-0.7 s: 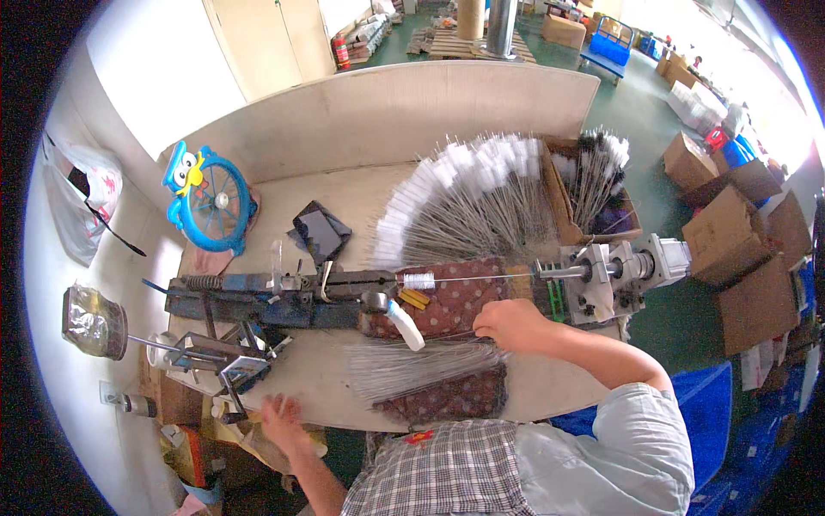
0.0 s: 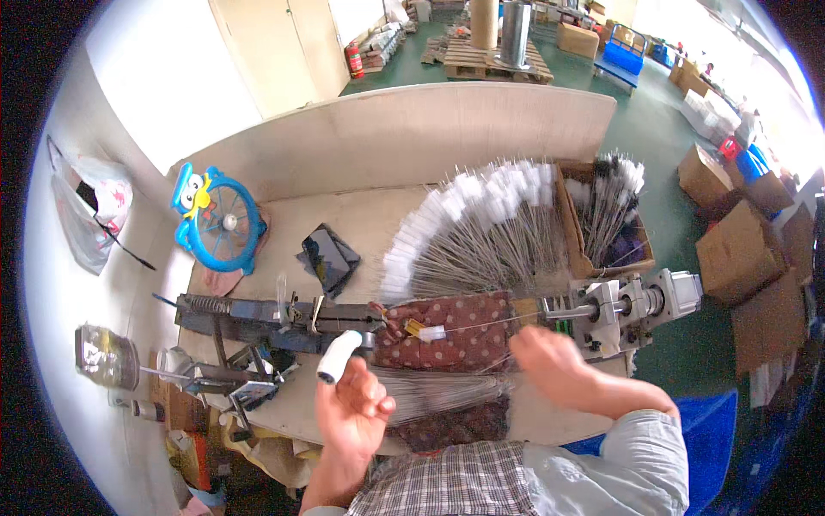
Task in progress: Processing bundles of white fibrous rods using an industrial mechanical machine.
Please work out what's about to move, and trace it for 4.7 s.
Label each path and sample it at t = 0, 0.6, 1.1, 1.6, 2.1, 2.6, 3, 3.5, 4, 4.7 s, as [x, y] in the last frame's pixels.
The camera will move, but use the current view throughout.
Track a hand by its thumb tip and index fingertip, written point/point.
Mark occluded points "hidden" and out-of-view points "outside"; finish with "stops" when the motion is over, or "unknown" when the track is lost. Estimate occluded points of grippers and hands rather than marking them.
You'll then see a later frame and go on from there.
white-bristled twisted wire brush: [464, 326] [468, 240] hidden hidden hidden hidden hidden hidden hidden hidden
thin metal wire stem: [451, 372] hidden hidden [467, 318] [464, 321] [464, 321] [464, 321] [461, 321] [461, 322] [467, 313]
white clamp lever handle: [339, 356] [330, 356] [330, 356] [393, 361] [402, 359] [391, 355] stops
small yellow comb tool: [415, 329] [415, 329] [416, 330] [418, 330] [419, 331] [411, 347] [423, 351] [444, 324] [441, 333] [419, 324]
tuft of white bristles: hidden hidden hidden hidden hidden hidden [287, 373] [426, 328] [407, 319] [397, 323]
left hand: [326, 364]/[360, 369] [521, 315]/[522, 300] [427, 368]/[424, 359] [365, 339]/[387, 348] [401, 348]/[402, 352] [320, 364]/[327, 367] [281, 382]/[290, 383] [425, 340]/[434, 338] [402, 330]/[408, 329] [384, 324]/[413, 322]
right hand: [535, 363]/[526, 354] [547, 289]/[538, 277] [427, 341]/[439, 334] [394, 328]/[400, 326] [439, 359]/[433, 352] [428, 352]/[420, 343] [442, 355]/[424, 343] [460, 324]/[455, 312] [463, 332]/[458, 319] [416, 320]/[418, 312]

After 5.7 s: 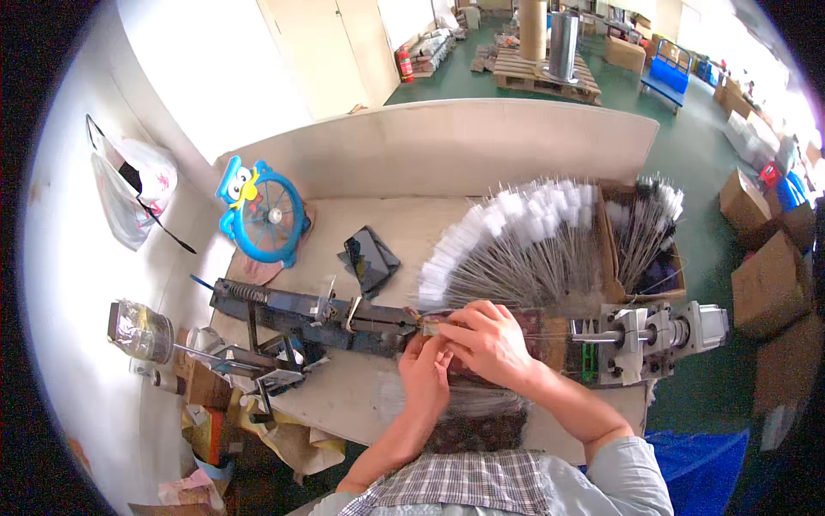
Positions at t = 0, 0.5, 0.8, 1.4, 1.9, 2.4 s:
tuft of white bristles: [432, 329] [437, 328] [436, 328] [440, 329] [449, 328] [449, 328]
dark metal cutter lever: [264, 397] [264, 397] [264, 397] [264, 397] [264, 397] [252, 386]
left hand: [437, 336]/[436, 332] [431, 335]/[436, 329] [439, 336]/[438, 329] [400, 334]/[434, 325] [428, 353]/[438, 342] [238, 398]/[249, 396]
right hand: [455, 344]/[449, 328] [451, 343]/[450, 321] [455, 345]/[452, 328] [477, 345]/[475, 332] [491, 373]/[486, 360] [521, 388]/[525, 385]

